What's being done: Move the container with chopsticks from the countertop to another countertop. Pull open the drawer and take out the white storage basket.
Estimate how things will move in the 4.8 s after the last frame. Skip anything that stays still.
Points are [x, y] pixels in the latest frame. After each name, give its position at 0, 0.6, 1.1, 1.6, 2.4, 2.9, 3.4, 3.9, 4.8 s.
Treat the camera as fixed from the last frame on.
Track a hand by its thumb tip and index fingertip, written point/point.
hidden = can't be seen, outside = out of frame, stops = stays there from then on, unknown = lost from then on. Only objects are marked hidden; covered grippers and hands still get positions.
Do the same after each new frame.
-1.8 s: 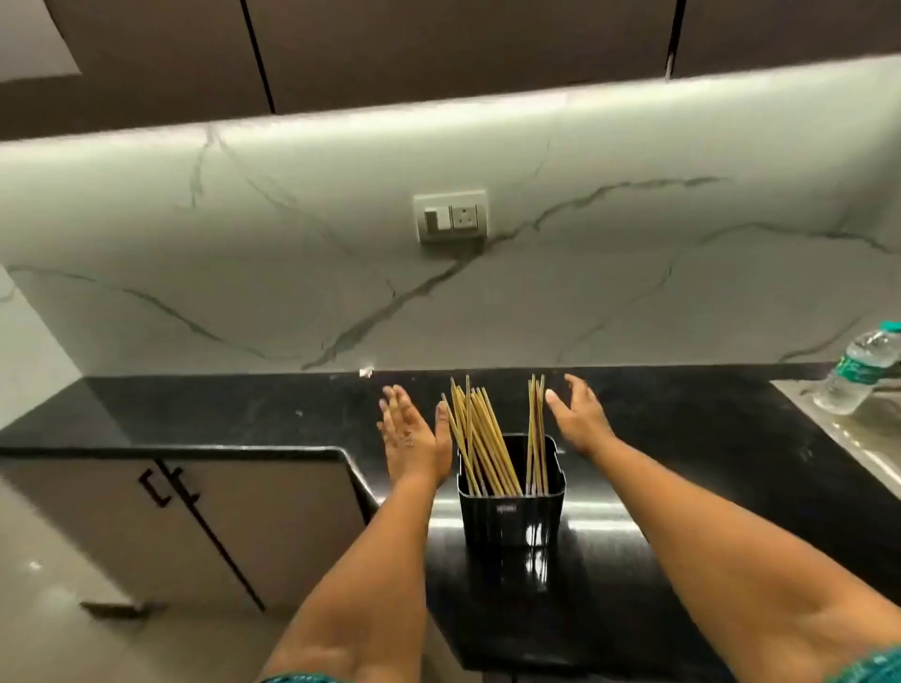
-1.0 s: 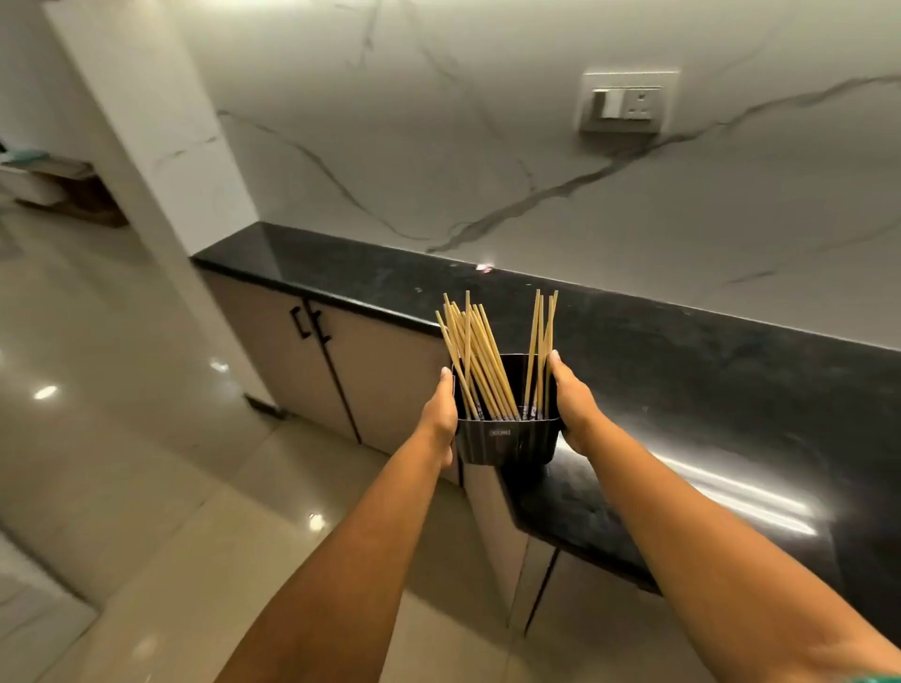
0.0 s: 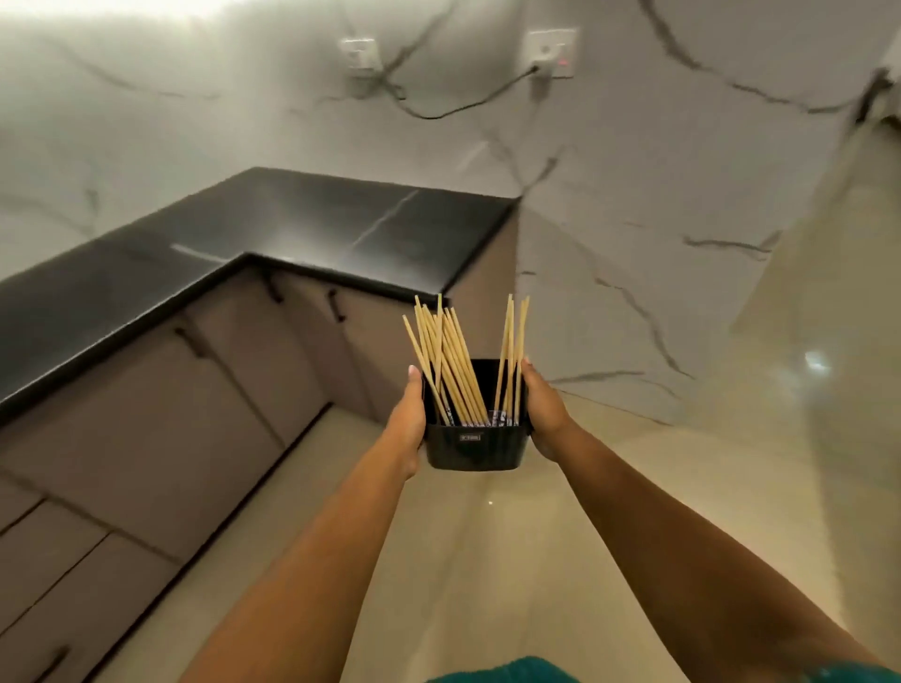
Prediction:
black plastic container: [476, 427] [141, 413] outside outside outside outside stops
kitchen drawer with black handle: [17, 500] [17, 500] [17, 500] [17, 500] [17, 500] [17, 500] [17, 500] outside outside
bunch of wooden chopsticks: [511, 363] [119, 339] outside outside outside stops
left hand: [415, 368]/[452, 387] outside/[65, 397] outside outside outside outside outside outside outside
right hand: [521, 360]/[485, 377] [126, 329]/[105, 361] outside outside outside outside outside outside outside

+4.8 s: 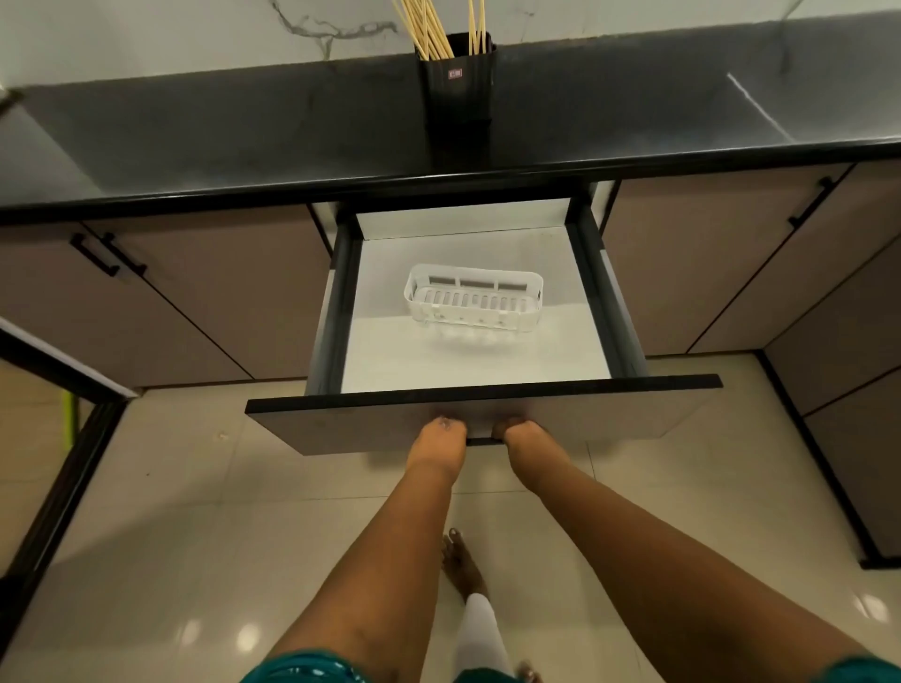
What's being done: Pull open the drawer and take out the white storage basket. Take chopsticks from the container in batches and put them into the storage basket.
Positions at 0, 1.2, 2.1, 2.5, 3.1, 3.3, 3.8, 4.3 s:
black plastic container: [458, 82] [458, 82] [458, 82] [458, 82] [460, 78] [458, 83] [454, 113] [463, 96]
kitchen drawer with black handle: [476, 345] [481, 323] stops
bunch of wooden chopsticks: [477, 28] [477, 28] [477, 28] [477, 28] [475, 24] [476, 23] [477, 45] [483, 74]
left hand: [453, 430]/[451, 433] [419, 271]/[397, 268] [413, 243]/[398, 240] [434, 45]/[434, 76] [436, 61]/[432, 25] [436, 71]/[437, 51] [436, 118]/[431, 72] [455, 65]/[426, 26]
right hand: [512, 447]/[503, 430] [535, 279]/[548, 284] [522, 231]/[529, 224] [452, 23]/[459, 53] [485, 62]/[481, 43] [477, 64]/[472, 57] [465, 96]/[463, 86] [476, 45]/[501, 46]

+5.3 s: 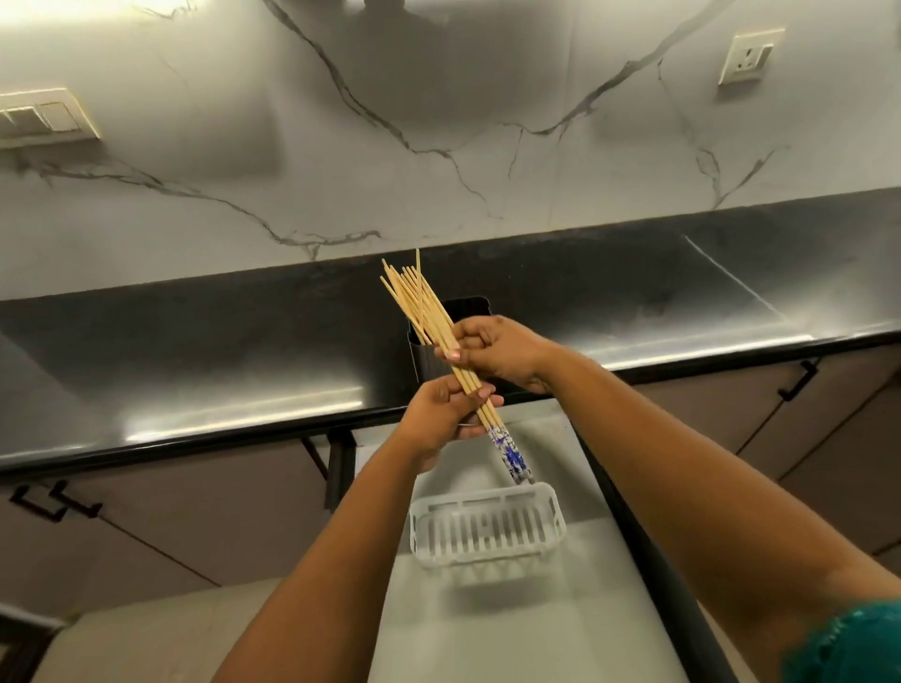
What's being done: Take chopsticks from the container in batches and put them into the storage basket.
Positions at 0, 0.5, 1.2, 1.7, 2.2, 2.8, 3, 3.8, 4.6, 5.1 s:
bunch of wooden chopsticks: [473, 387] [437, 475] [482, 524] [485, 540] stops
bunch of wooden chopsticks: hidden hidden hidden hidden hidden hidden [432, 309] [452, 256] [433, 437] [480, 484]
left hand: [481, 391]/[488, 391] [463, 475]/[469, 474] [412, 501]/[413, 493] [469, 540]/[459, 535] [467, 463]/[460, 457] [421, 312]/[407, 287] [419, 311]/[381, 280] [437, 264]/[430, 254] [415, 427]/[419, 421] [399, 464]/[401, 460]
right hand: [452, 358]/[443, 349] [499, 478]/[499, 476] [499, 541]/[503, 504] [498, 532]/[506, 540] [479, 458]/[482, 459] [447, 320]/[450, 314] [443, 330]/[446, 326] [446, 273]/[436, 268] [506, 432]/[499, 442] [494, 504]/[501, 479]

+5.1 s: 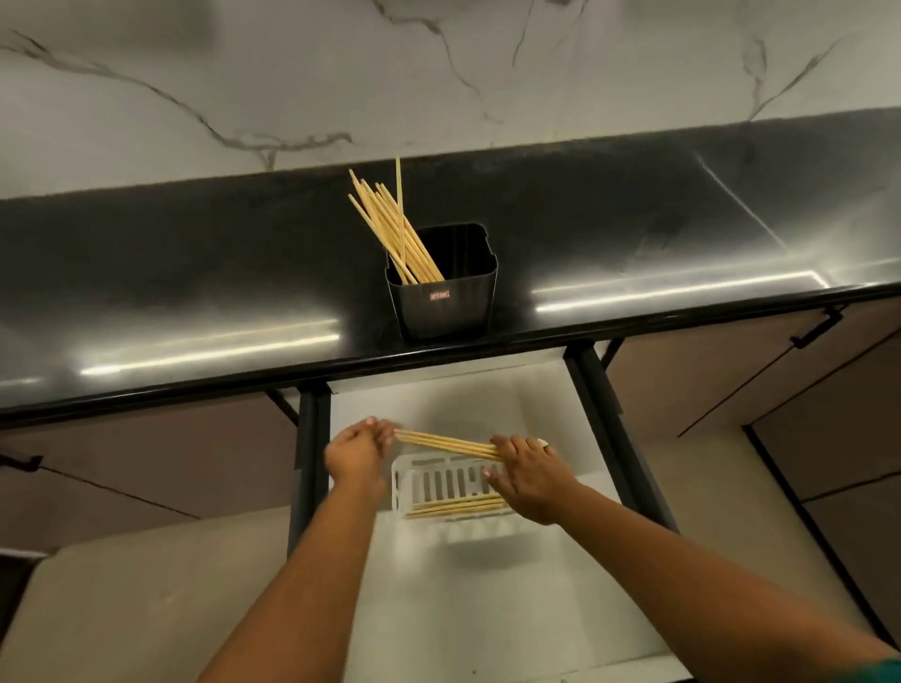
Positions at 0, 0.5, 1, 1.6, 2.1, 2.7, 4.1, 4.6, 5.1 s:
bunch of wooden chopsticks: [470, 446] [474, 487] [473, 491] hidden hidden hidden hidden hidden hidden
bunch of wooden chopsticks: hidden hidden hidden hidden hidden [417, 233] [391, 365] [417, 412] [479, 459]
left hand: [378, 424]/[380, 420] [449, 500]/[446, 471] [452, 494]/[446, 477] [436, 330]/[428, 347] [387, 246]/[377, 214] [388, 255]/[377, 228] [352, 349]/[358, 334] [446, 404]/[457, 398] [431, 449]/[436, 446]
right hand: [487, 469]/[494, 438] [481, 492]/[494, 464] [489, 480]/[493, 474] [450, 335]/[457, 333] [430, 249]/[430, 242] [418, 251]/[422, 244] [519, 345]/[484, 370] [509, 441]/[502, 364] [513, 493]/[511, 436]

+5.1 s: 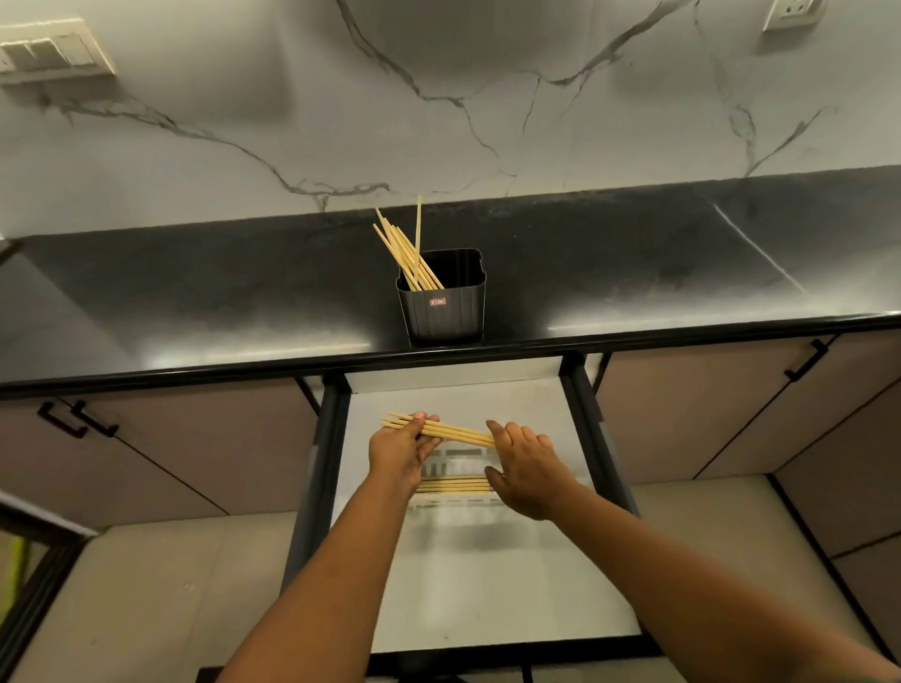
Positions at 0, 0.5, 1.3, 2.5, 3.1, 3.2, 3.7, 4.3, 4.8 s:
bunch of wooden chopsticks: [458, 434] [464, 453] [462, 465] hidden hidden hidden hidden hidden hidden
bunch of wooden chopsticks: hidden hidden hidden hidden hidden hidden [420, 260] [438, 241] [482, 167]
left hand: [418, 420]/[422, 419] [442, 464]/[436, 441] [454, 477]/[433, 459] [405, 260]/[393, 233] [399, 263]/[399, 258] [400, 262]/[399, 257] [397, 266]/[396, 259] [398, 267]/[393, 256] [420, 219]/[416, 214]
right hand: [483, 464]/[488, 420] [474, 466]/[493, 451] [473, 466]/[482, 460] [436, 240]/[430, 240] [426, 282]/[428, 282] [427, 280]/[430, 280] [428, 284]/[433, 274] [437, 249]/[435, 245] [471, 179]/[468, 178]

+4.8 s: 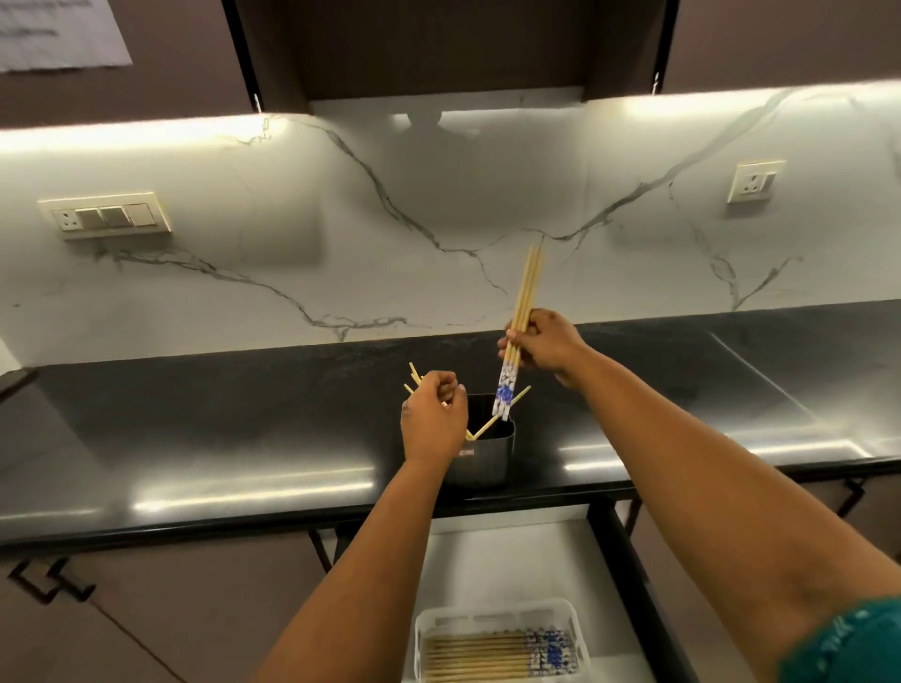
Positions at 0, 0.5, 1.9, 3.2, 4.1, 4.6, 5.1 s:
bunch of wooden chopsticks: [518, 332] [508, 486] [497, 633] hidden hidden hidden hidden
left hand: [463, 384]/[458, 376] [490, 440]/[507, 439] [448, 614]/[449, 608] [489, 551]/[479, 552] [442, 441]/[444, 444] [436, 438]/[440, 435] [429, 441]/[435, 435]
right hand: [509, 343]/[504, 341] [531, 498]/[527, 514] [528, 652]/[531, 626] [503, 544]/[502, 523] [468, 412]/[471, 420] [452, 420]/[455, 414] [458, 423]/[458, 416]

